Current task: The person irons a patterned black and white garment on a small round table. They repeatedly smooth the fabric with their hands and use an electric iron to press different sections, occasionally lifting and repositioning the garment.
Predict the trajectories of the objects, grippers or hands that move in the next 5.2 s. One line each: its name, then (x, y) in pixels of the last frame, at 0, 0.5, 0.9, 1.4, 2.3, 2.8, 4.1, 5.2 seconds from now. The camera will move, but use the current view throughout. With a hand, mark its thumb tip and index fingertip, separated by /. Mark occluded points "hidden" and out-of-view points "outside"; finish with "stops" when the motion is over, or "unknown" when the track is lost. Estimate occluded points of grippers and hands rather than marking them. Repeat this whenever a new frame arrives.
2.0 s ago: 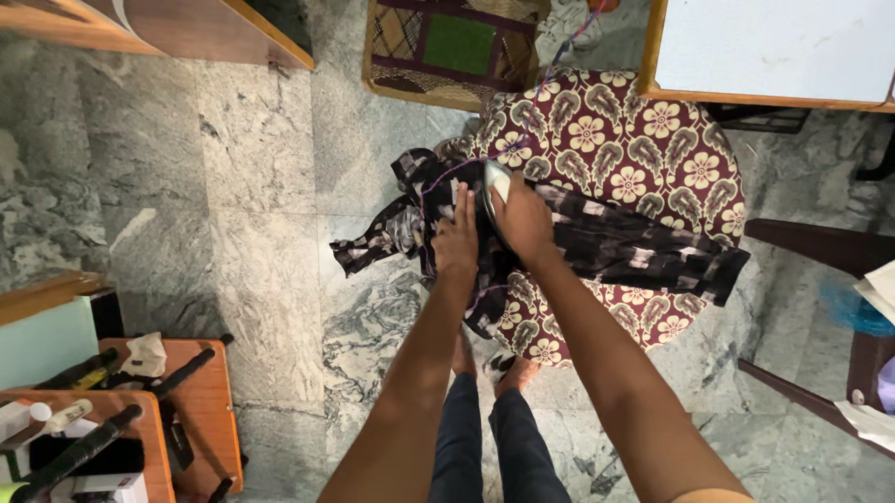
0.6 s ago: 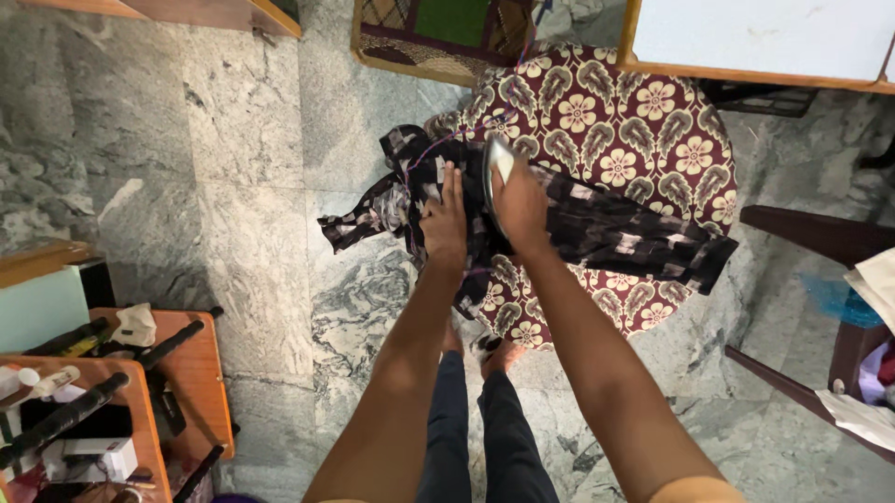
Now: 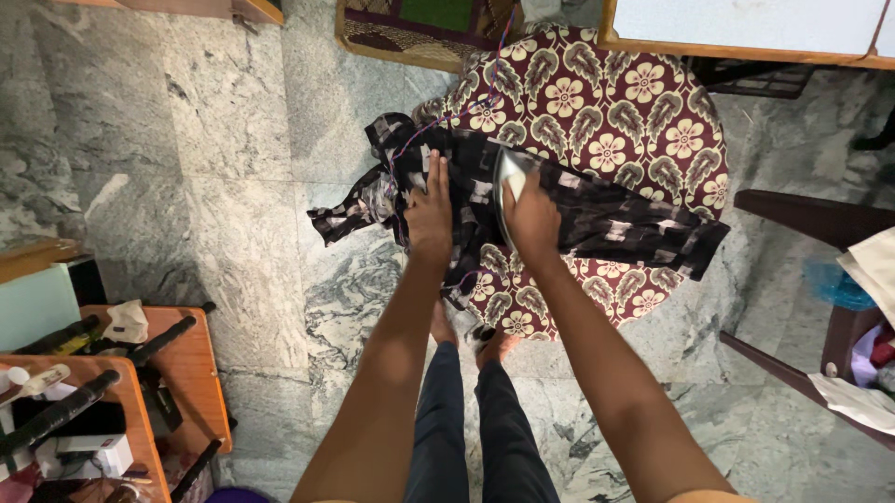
silver and white electric iron: (512, 190) (533, 211) (551, 192) (569, 213) (600, 226) (627, 215) stops
black and white patterned shirt: (482, 196) (482, 196) (482, 196) (482, 196) (482, 196) (482, 196) (482, 196) (536, 196)
left hand: (422, 200)/(438, 156) (419, 203)/(438, 157) (426, 201)/(437, 159) (491, 227)/(514, 152) (499, 232)/(522, 148) (503, 229)/(517, 156) (542, 226)/(563, 162) (539, 227)/(563, 164)
right hand: (505, 183)/(530, 177) (525, 199)/(548, 196) (543, 177)/(566, 177) (556, 202)/(582, 200) (590, 217)/(609, 219) (659, 206)/(650, 220) (673, 277)/(666, 278) (697, 226)/(696, 233)

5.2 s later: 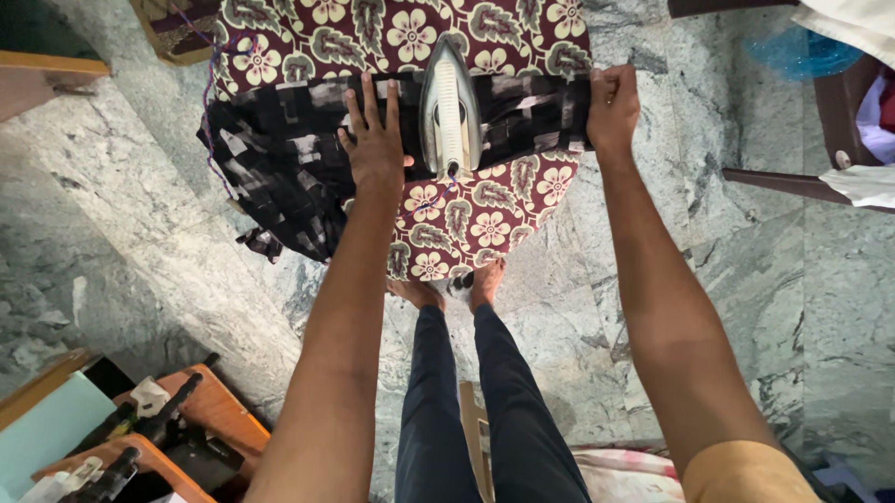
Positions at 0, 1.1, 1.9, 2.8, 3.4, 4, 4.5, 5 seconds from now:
silver and white electric iron: (450, 112) (447, 118) (489, 103) (534, 132) (565, 109) (569, 116) (564, 129) (547, 138)
right hand: (596, 75)/(600, 83) (452, 109)/(479, 66) (500, 95)/(537, 61) (536, 125)/(566, 89) (572, 92)/(602, 59) (573, 101)/(605, 66) (563, 114)/(590, 86) (544, 127)/(565, 99)

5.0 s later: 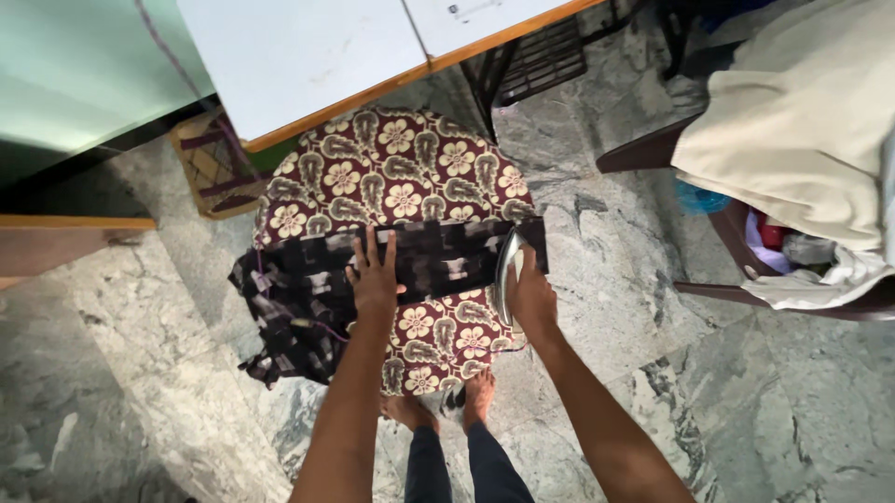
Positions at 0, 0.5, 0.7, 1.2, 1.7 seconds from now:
silver and white electric iron: (510, 275) (456, 260) (437, 279) (371, 261) (306, 269)
left hand: (404, 289)/(391, 231) (409, 294)/(393, 237) (409, 300)/(385, 244) (323, 315)/(299, 280) (326, 308)/(271, 271)
right hand: (510, 267)/(524, 247) (453, 243)/(468, 225) (435, 262)/(455, 238) (370, 246)/(377, 227) (300, 264)/(301, 242)

